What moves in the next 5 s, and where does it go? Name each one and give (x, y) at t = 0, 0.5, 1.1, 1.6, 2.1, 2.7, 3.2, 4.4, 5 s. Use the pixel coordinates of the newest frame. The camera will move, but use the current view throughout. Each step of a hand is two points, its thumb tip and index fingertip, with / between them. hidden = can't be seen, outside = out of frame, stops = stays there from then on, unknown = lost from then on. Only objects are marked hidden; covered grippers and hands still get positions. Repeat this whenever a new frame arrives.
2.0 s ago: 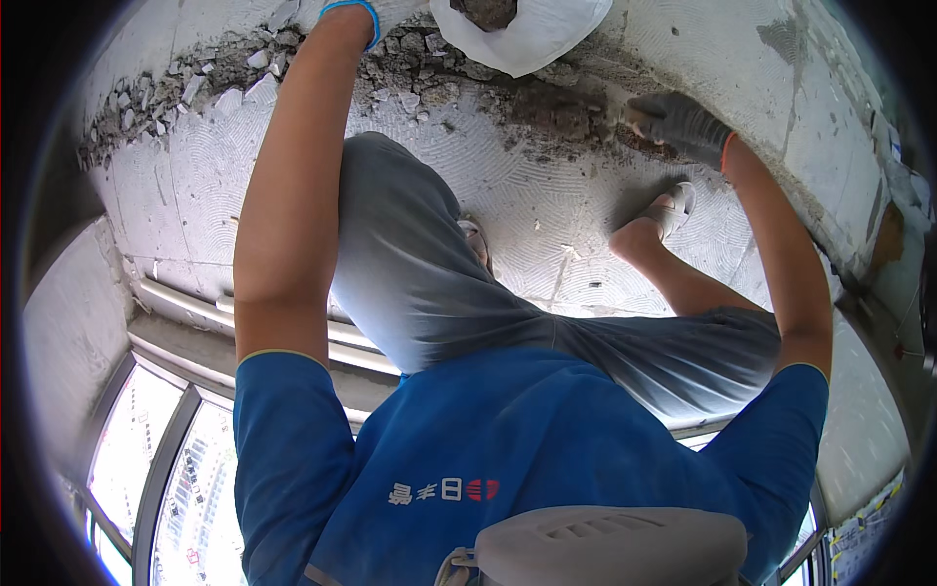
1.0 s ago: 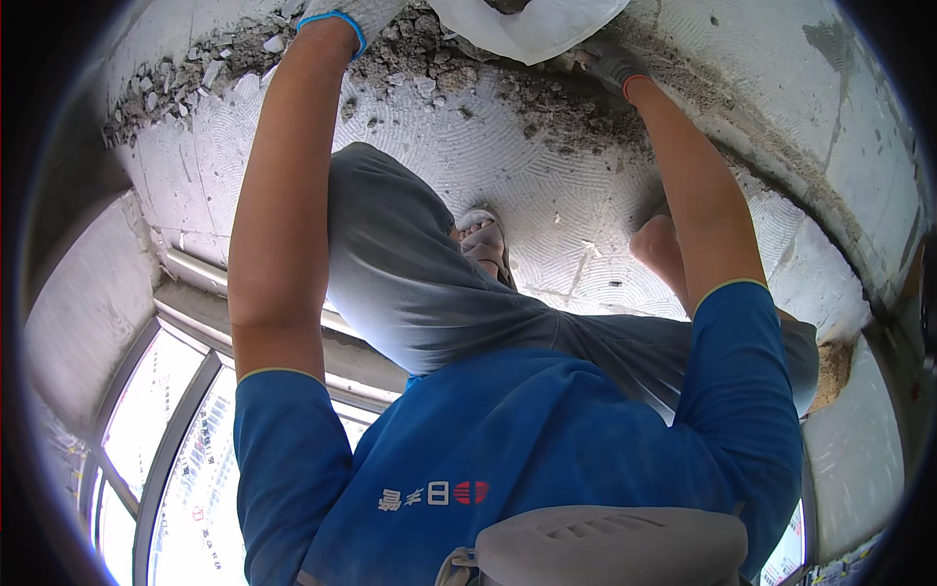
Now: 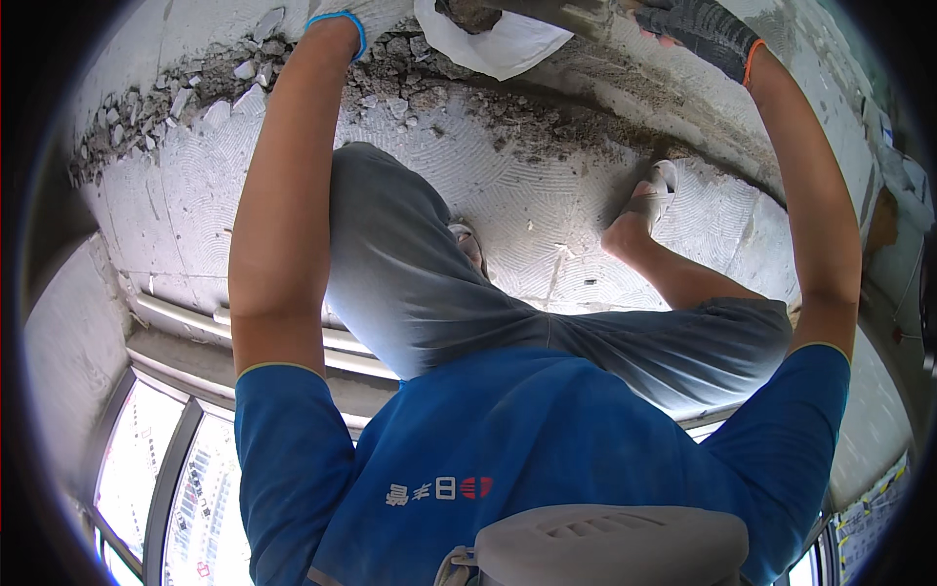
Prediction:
white woven rubble sack: (490, 35) (490, 16) outside outside outside outside outside outside outside
metal trowel with wooden handle: (580, 15) (688, 88) (607, 71) (594, 7) (666, 93) (566, 70) (601, 82) (563, 67) (646, 117)
right hand: (646, 30)/(643, 39) (682, 96)/(673, 101) (608, 98)/(619, 90) (609, 27)/(613, 21) (649, 123)/(655, 118) (596, 94)/(600, 90) (623, 91)/(628, 95) (582, 93)/(584, 90) (643, 144)/(642, 145)

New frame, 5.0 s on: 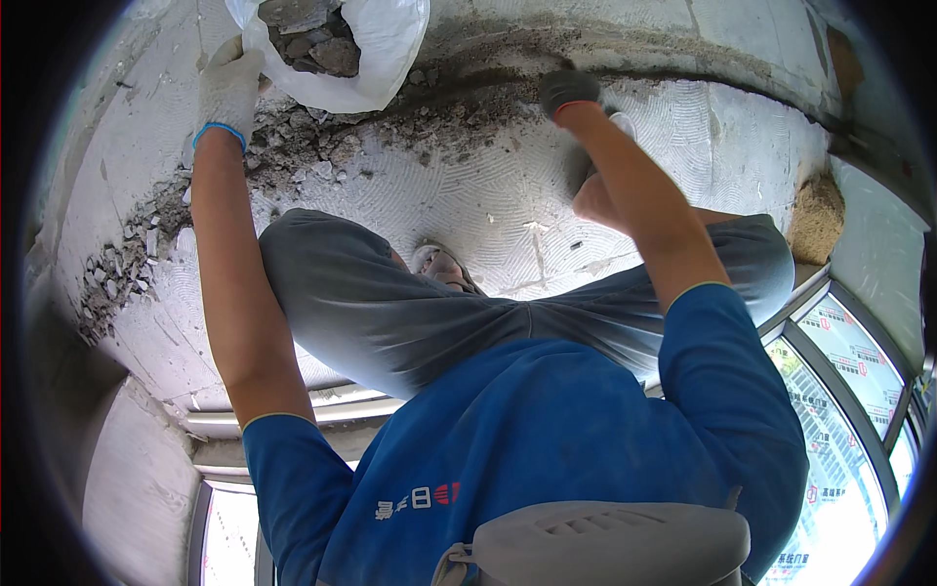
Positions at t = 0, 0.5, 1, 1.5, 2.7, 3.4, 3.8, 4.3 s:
white woven rubble sack: (331, 44) (339, 48) (339, 52) (339, 48) (361, 29) (334, 51) (325, 54) (334, 47)
metal trowel with wooden handle: (548, 64) (576, 87) (534, 107) (523, 94) (505, 47) (446, 64) (489, 63) (412, 87)
left hand: (262, 49)/(267, 36) (267, 40)/(275, 29) (267, 45)/(275, 33) (261, 50)/(268, 36) (257, 46)/(262, 33) (245, 61)/(249, 47) (233, 74)/(237, 58) (247, 61)/(252, 45)
right hand: (557, 91)/(559, 93) (559, 116)/(564, 117) (520, 141)/(530, 126) (497, 129)/(510, 115) (500, 48)/(511, 41) (470, 64)/(478, 60) (517, 59)/(528, 63) (424, 102)/(432, 96)

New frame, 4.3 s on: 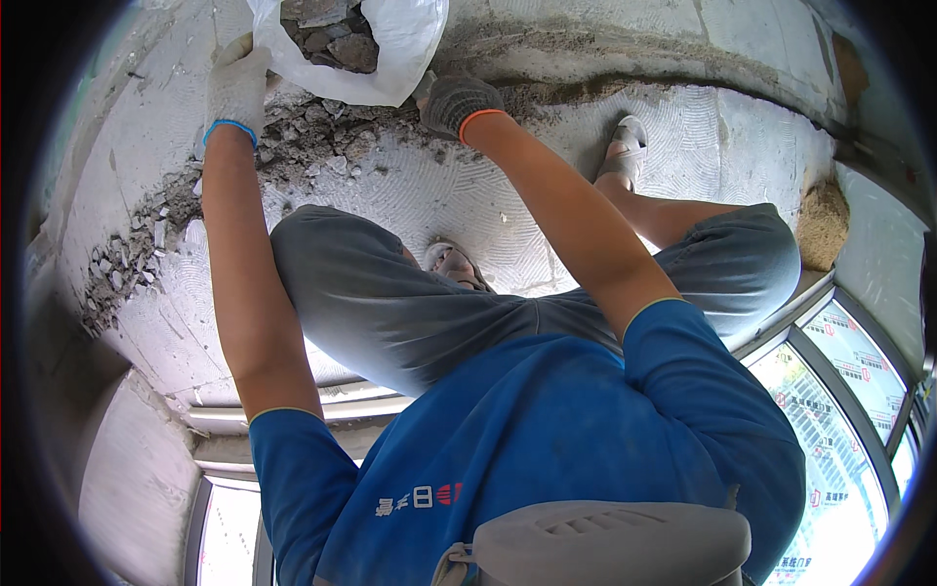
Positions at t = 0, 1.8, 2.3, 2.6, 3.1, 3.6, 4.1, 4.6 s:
white woven rubble sack: (348, 42) (356, 54) (361, 74) (340, 89) (360, 69) (357, 75) (372, 80) (364, 65)
metal trowel with wooden handle: (425, 85) (611, 95) (554, 142) (455, 153) (461, 156) (479, 68) (418, 157) (417, 164)
left hand: (261, 53)/(265, 38) (269, 36)/(276, 30) (276, 39)/(289, 19) (249, 66)/(257, 49) (265, 55)/(276, 41) (257, 55)/(266, 40) (259, 56)/(270, 45) (257, 66)/(265, 52)
right hand: (437, 100)/(445, 95) (617, 108)/(617, 109) (518, 169)/(518, 171) (448, 186)/(456, 186) (484, 198)/(491, 195) (501, 97)/(510, 107) (427, 196)/(435, 183) (435, 193)/(438, 180)

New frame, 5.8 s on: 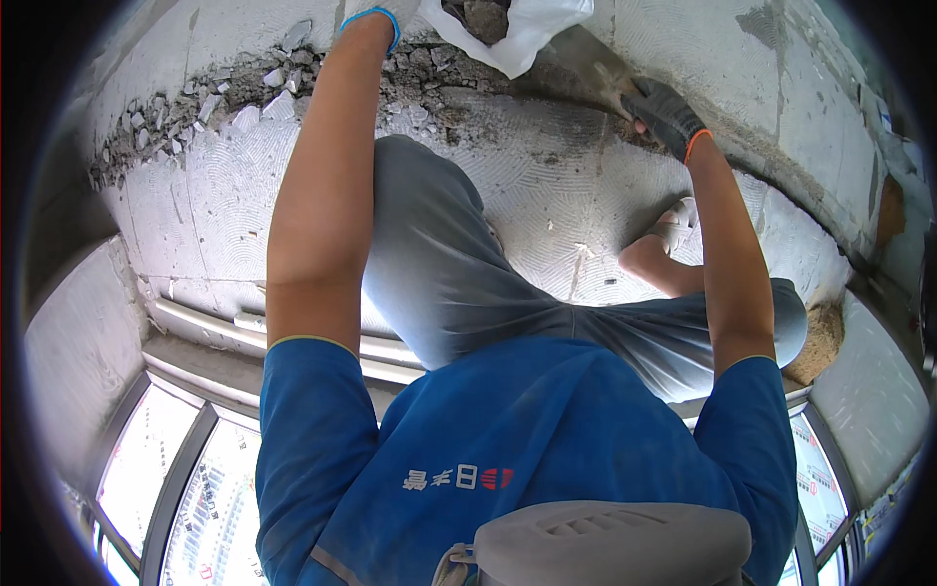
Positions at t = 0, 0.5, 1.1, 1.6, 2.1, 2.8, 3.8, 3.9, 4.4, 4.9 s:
white woven rubble sack: (502, 28) (515, 32) (521, 36) (522, 37) (509, 26) (507, 23) (515, 27) (519, 26) (509, 27) (503, 23)
metal trowel with wooden handle: (597, 76) (604, 106) (520, 77) (534, 85) (559, 123) (586, 108) (506, 81) (514, 80) (529, 119) (563, 61)
right hand: (622, 94)/(627, 105) (627, 126)/(639, 133) (521, 76)/(530, 74) (539, 88)/(547, 81) (598, 135)/(595, 120) (633, 106)/(637, 115) (500, 80)/(500, 64) (506, 81)/(506, 65) (560, 127)/(558, 111) (613, 48)/(629, 64)

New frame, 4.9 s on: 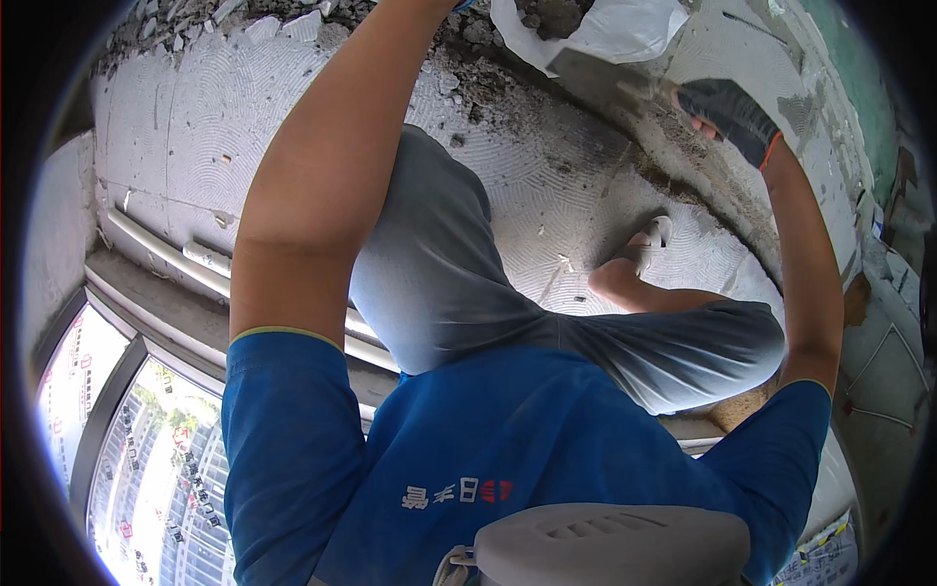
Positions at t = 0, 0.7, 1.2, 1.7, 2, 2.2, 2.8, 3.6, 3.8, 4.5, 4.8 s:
metal trowel with wooden handle: (622, 85) (561, 82) (550, 79) (558, 113) (579, 124) (639, 13) (575, 150) (504, 110) (543, 134) (529, 187) (469, 94)
right hand: (676, 93)/(682, 112) (563, 72)/(569, 60) (541, 73)/(545, 56) (578, 131)/(583, 116) (631, 139)/(627, 132) (669, 28)/(678, 53) (602, 175)/(604, 162) (529, 128)/(532, 127) (573, 152)/(574, 155) (568, 193)/(568, 178) (484, 107)/(488, 97)

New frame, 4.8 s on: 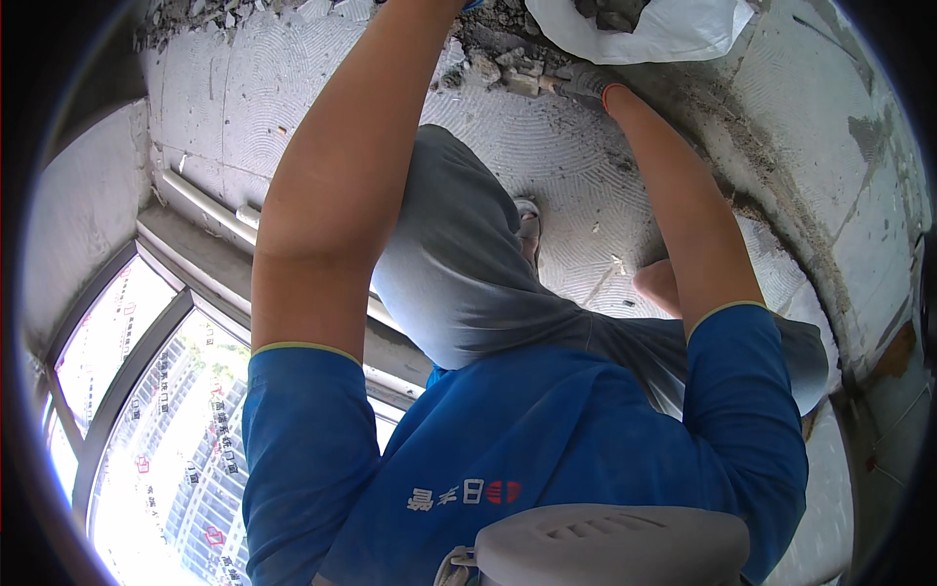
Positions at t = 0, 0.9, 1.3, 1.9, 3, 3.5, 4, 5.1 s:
white woven rubble sack: (637, 26) (643, 11) (634, 14) (654, 11) (637, 8) (634, 7) (632, 12) (637, 15)
metal trowel with wooden handle: (524, 79) (650, 42) (679, 113) hidden (580, 119) (674, 93) (653, 87) (563, 75)
right hand: (539, 93)/(545, 83) (711, 60)/(724, 88) (721, 147)/(721, 150) (591, 40)/(599, 37) (628, 138)/(629, 147) (729, 106)/(730, 127) (682, 108)/(683, 101) (590, 92)/(598, 76)

